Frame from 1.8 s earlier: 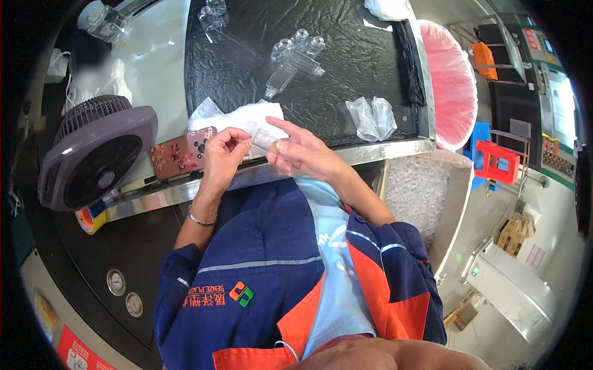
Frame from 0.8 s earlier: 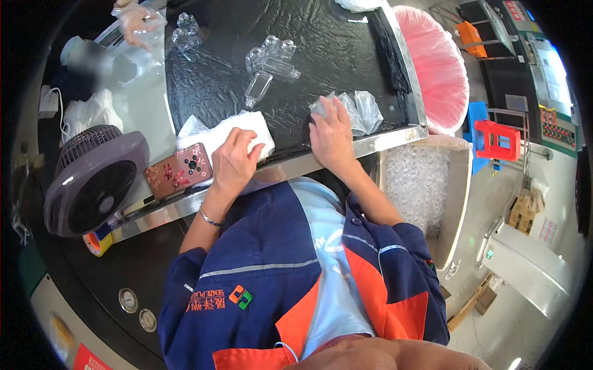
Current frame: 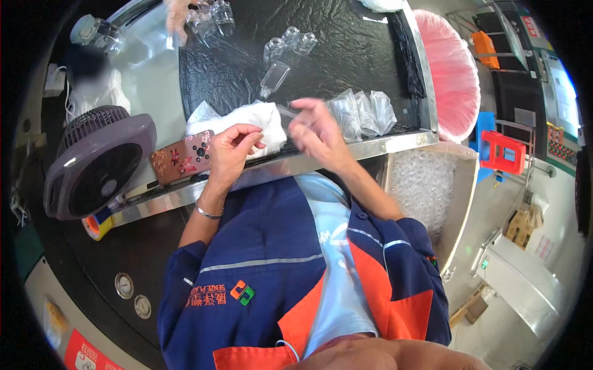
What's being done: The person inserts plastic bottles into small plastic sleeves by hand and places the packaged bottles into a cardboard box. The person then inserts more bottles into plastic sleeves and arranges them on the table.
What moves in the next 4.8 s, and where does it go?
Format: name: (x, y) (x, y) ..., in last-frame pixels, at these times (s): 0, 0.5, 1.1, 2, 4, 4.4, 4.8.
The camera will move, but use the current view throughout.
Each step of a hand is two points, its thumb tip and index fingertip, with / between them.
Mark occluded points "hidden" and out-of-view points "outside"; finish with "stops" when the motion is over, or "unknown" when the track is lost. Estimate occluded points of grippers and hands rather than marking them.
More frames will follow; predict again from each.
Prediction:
clear plastic bottle: (295, 117) (275, 137) (327, 103) (372, 114) stops
clear plastic bottle: (273, 79) (273, 79) (273, 79) (272, 137) hidden (355, 115) (355, 115)
clear plastic bottle: hidden hidden hidden (293, 40) (310, 46) (282, 147) (294, 138)
small clear plastic sleeve: (259, 135) (268, 132) (322, 101) (371, 110) stops
small clear plastic sleeve: hidden hidden hidden (251, 142) hidden (354, 111) (354, 111)
small clear plastic sleeve: hidden hidden hidden hidden (252, 135) (261, 145) (279, 138)
left hand: (256, 135)/(259, 131) (264, 148)/(265, 147) (262, 141)/(252, 138) (250, 142)/(252, 141) (252, 137)/(248, 137) (265, 141)/(268, 138) (269, 138)/(268, 137)
right hand: (296, 124)/(296, 106) (278, 137)/(267, 126) (321, 109)/(316, 89) (274, 140)/(267, 125) (305, 53)/(318, 39) (289, 137)/(270, 131) (295, 137)/(283, 121)

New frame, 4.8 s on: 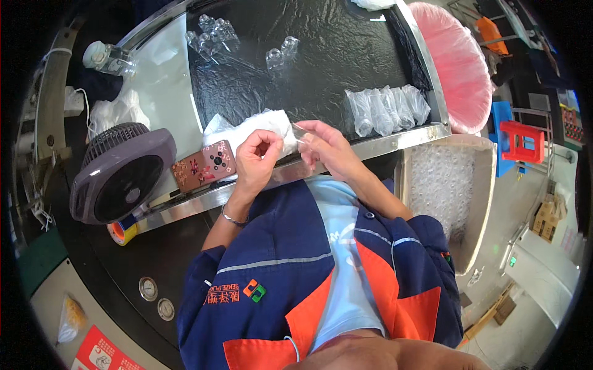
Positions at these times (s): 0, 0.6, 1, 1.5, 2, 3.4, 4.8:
clear plastic bottle: (302, 141) (301, 145) (344, 105) (351, 113) (357, 121) (357, 121) hidden
clear plastic bottle: (289, 49) (289, 49) (289, 49) (300, 72) (293, 147) (337, 122) hidden
clear plastic bottle: (274, 60) (274, 60) (274, 60) (274, 60) (274, 60) (281, 147) (314, 124)
small clear plastic sleeve: (286, 142) (294, 143) (343, 102) (350, 109) (357, 116) (357, 116) hidden
left hand: (280, 143)/(279, 142) (321, 167)/(322, 165) (272, 145)/(265, 138) (255, 143)/(255, 144) (262, 142)/(263, 142) (260, 143)/(260, 140) (170, 43)/(167, 41)
right hand: (304, 141)/(293, 126) (303, 134)/(291, 126) (323, 108)/(320, 93) (307, 81)/(310, 73) (287, 137)/(276, 136) (273, 138)/(275, 130) (252, 55)/(245, 36)

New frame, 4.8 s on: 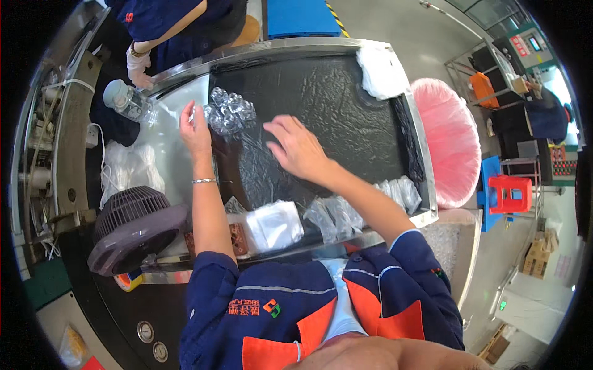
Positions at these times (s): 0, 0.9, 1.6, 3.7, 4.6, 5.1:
bunch of clear plastic bottles: (219, 113) (208, 125) (211, 130) hidden (293, 142) hidden
bunch of clear plastic bottles: (239, 109) (219, 111) (219, 116) hidden (323, 127) hidden
left hand: (196, 106)/(192, 101) (198, 122)/(193, 127) (211, 123)/(205, 118) unknown
right hand: (274, 146)/(270, 125) (216, 98)/(221, 92) (217, 104)/(219, 99) unknown

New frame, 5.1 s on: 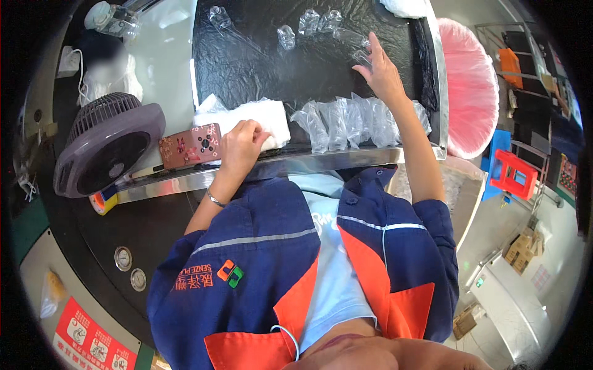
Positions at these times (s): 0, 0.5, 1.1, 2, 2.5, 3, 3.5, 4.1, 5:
clear plastic bottle: (364, 58) (281, 125) (307, 119) (283, 135) (335, 114) (336, 124) (336, 124) (336, 124) hidden
clear plastic bottle: (350, 38) (350, 38) (350, 38) (350, 38) (350, 38) (364, 34) (282, 149) (310, 118) hidden
clear plastic bottle: (331, 20) (331, 20) (331, 20) (331, 20) (331, 20) (331, 20) (331, 20) (331, 20) (295, 117)
small clear plastic sleeve: hidden hidden (259, 137) (275, 131) (331, 112) (333, 121) (333, 121) (333, 121) hidden
small clear plastic sleeve: hidden hidden hidden hidden hidden (259, 126) (272, 138) (308, 111) hidden
left hand: (268, 135)/(258, 131) (259, 136)/(249, 135) (256, 135)/(254, 136) (270, 144)/(269, 143) (272, 133)/(268, 127) (259, 127)/(256, 127) (270, 133)/(273, 130) (287, 147)/(287, 142) (260, 133)/(262, 131)
right hand: (356, 66)/(373, 36) (274, 129)/(274, 119) (304, 129)/(308, 108) (280, 132)/(276, 123) (318, 126)/(319, 114) (359, 40)/(378, 37) (293, 143)/(278, 130) (300, 136)/(302, 119) (300, 116)/(300, 111)

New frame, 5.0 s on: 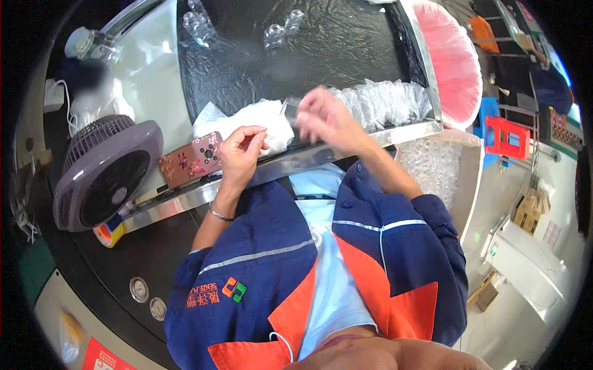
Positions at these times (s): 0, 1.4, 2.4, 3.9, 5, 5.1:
clear plastic bottle: (298, 113) (298, 135) (320, 121) hidden hidden hidden
clear plastic bottle: (294, 22) (294, 22) (300, 28) (317, 116) stops
clear plastic bottle: (274, 36) (274, 36) (274, 36) (274, 36) (304, 149) (306, 146)
small clear plastic sleeve: (267, 132) (291, 132) (319, 118) hidden hidden hidden
small clear plastic sleeve: hidden hidden hidden (259, 133) (290, 136) (293, 129)
left hand: (263, 135)/(265, 132) (296, 151)/(299, 147) (261, 136)/(258, 136) (264, 135)/(255, 133) (285, 135)/(286, 133) (282, 135)/(283, 132)
right hand: (303, 111)/(301, 106) (296, 131)/(285, 120) (308, 32)/(304, 17) (272, 91)/(271, 73) (307, 138)/(288, 126) (307, 136)/(289, 127)

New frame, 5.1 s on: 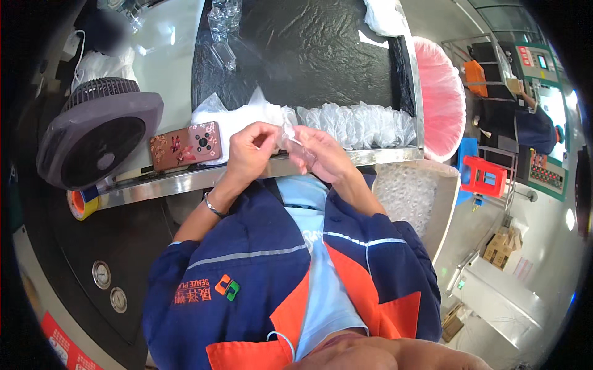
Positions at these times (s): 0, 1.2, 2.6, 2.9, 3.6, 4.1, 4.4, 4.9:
clear plastic bottle: (298, 148) (294, 124) (283, 120) (283, 116) hidden hidden hidden hidden
small clear plastic sleeve: (288, 131) (293, 119) (281, 115) (281, 111) hidden hidden hidden hidden
left hand: (276, 136)/(277, 134) (294, 127)/(289, 106) (295, 131)/(291, 106) (291, 125)/(289, 102) (300, 136)/(303, 102) (344, 126)/(351, 99) (340, 128)/(350, 103) (354, 127)/(367, 106)
right hand: (302, 139)/(285, 129) (328, 135)/(341, 117) (316, 136)/(328, 112) (319, 137)/(330, 113) (320, 143)/(332, 124) (363, 122)/(373, 110) (368, 133)/(377, 122) (367, 123)/(376, 124)

